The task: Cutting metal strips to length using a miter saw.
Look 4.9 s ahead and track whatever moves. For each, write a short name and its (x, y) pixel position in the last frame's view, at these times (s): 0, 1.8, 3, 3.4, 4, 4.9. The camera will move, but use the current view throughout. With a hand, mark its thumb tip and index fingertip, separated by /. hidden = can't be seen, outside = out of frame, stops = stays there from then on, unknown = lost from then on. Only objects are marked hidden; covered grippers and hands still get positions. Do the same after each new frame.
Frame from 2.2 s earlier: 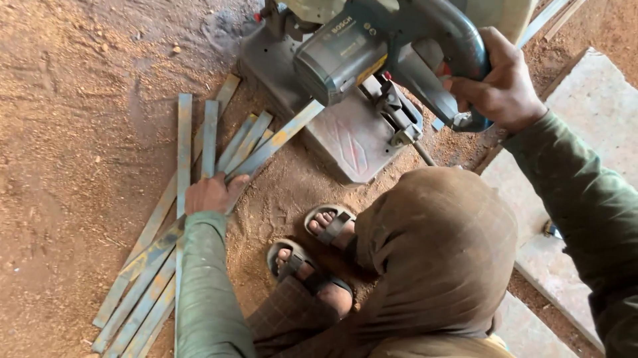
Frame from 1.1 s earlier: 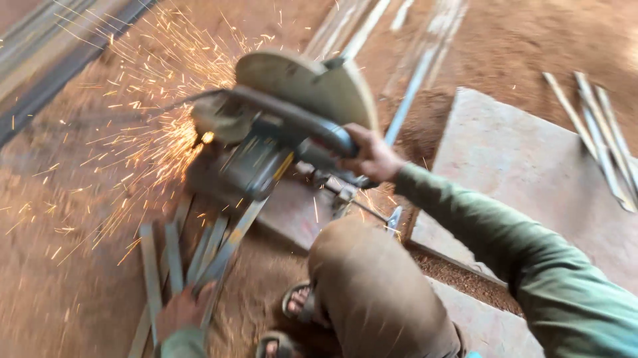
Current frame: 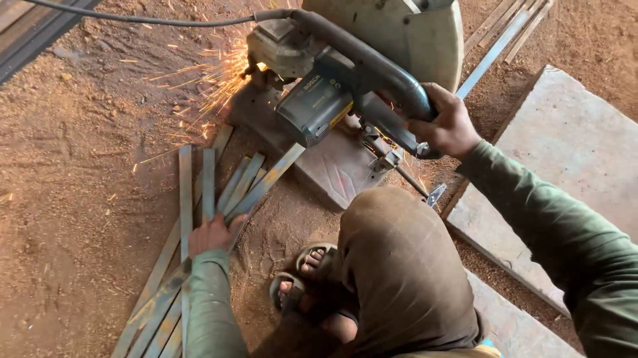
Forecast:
Bosch chop saw head with handle: (354, 70) (355, 81) hidden hidden (326, 54) (329, 77)
metal strip with yellow rust spots: (234, 214) (250, 217) (261, 246) stops
blue-grey metal strip: hidden hidden outside (214, 229) (226, 210) (206, 214)
left hand: (245, 219)/(221, 224) (251, 231)/(229, 231) outside (164, 256)/(182, 247) (210, 213)/(184, 217) (225, 205)/(208, 203)
right hand: (406, 128)/(407, 94) (405, 147)/(403, 116) unknown

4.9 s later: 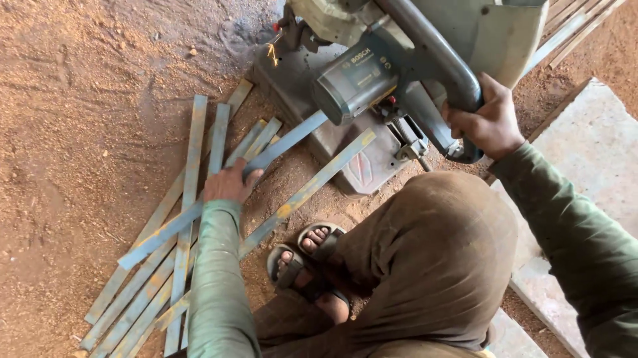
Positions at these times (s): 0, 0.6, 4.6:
Bosch chop saw head with handle: (414, 55) (412, 55) outside
right hand: (448, 115)/(454, 94) (449, 115)/(454, 92) (441, 71)/(434, 76)

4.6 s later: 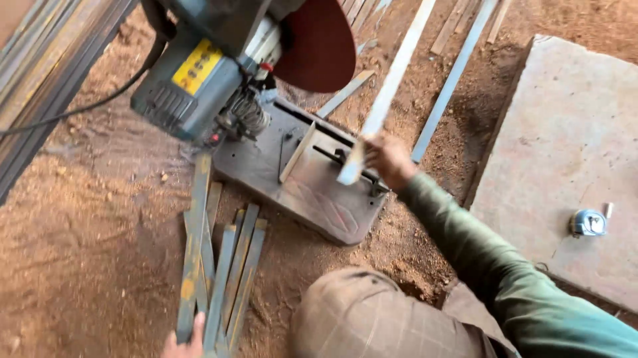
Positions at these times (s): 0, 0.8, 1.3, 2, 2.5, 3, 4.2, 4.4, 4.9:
Bosch chop saw head with handle: (234, 45) (234, 45) (234, 45) (234, 45) (234, 45) (234, 45) (263, 92) (274, 89) (328, 107)
metal strip with yellow rust spots: hidden (225, 316) (253, 253) (253, 247) (255, 245) (254, 263) (235, 289) (238, 293) (225, 301)
long flat metal stock bar: (394, 80) (310, 166) (287, 173) (282, 180) (287, 177) (291, 159) (314, 138) (309, 143) hidden
right hand: (368, 133)/(363, 139) (279, 252)/(268, 246) (281, 221)/(268, 210) (282, 218)/(271, 208) (281, 219)/(270, 208) (284, 223)/(269, 217) (234, 214)/(212, 198) (275, 172)/(261, 149) (331, 178)/(335, 153)

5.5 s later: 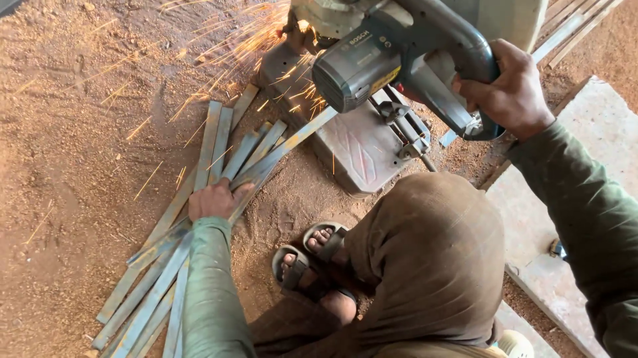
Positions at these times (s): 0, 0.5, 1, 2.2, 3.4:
right hand: (459, 86)/(467, 65) (461, 93)/(472, 74) (451, 98)/(462, 86) (452, 104)/(461, 85) (450, 106)/(461, 87)

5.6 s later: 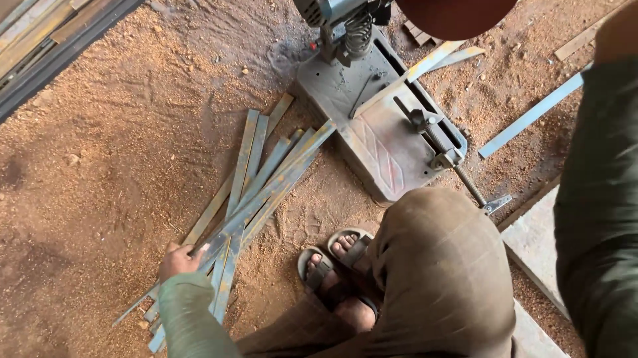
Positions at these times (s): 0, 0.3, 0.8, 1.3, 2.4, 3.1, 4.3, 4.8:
Bosch chop saw head with handle: (394, 10) (395, 6) (395, 6) (395, 6) (395, 6) (395, 6) (395, 6) (416, 26)
metal strip with yellow rust spots: (209, 244) (207, 211) (223, 250) (138, 166) (292, 172) (317, 161) (316, 169) (315, 181)
long flat metal stock bar: (436, 58) (436, 58) (419, 71) (497, 61) (393, 105) (372, 107) (434, 58) (446, 81)
left hand: (205, 251)/(193, 249) (193, 265)/(180, 272) (180, 289)/(167, 287) (122, 268)/(115, 281) (298, 184)/(285, 175) (317, 168)/(303, 170) (319, 190)/(302, 189) (324, 187)/(301, 194)
right hand: (619, 4)/(615, 18) (478, 67)/(464, 72) (442, 66)/(435, 71) (496, 73)/(498, 77) (352, 148)/(346, 135) (362, 136)/(357, 119) (359, 155)/(358, 151) unknown

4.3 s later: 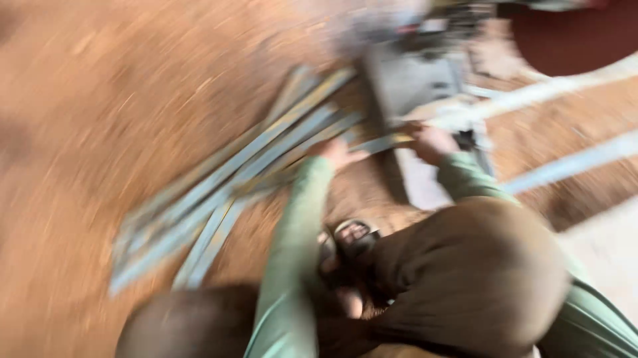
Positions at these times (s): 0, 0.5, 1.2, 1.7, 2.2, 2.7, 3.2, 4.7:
Bosch chop saw head with handle: (558, 30) (559, 57) (560, 89) (550, 97) (543, 101) stops
metal strip with yellow rust spots: (354, 152) (358, 164) (341, 155) (339, 151) (328, 151) (316, 154) (320, 151) (327, 156)
long flat metal stock bar: (533, 94) (532, 121) (483, 120) (457, 126) hidden hidden hidden outside
left hand: (354, 174)/(332, 166) (365, 173)/(338, 170) (334, 171)/(303, 164) (330, 164)/(299, 160) (328, 162)/(294, 162) (326, 160)/(296, 158) (325, 164)/(300, 152) (326, 164)/(301, 156)

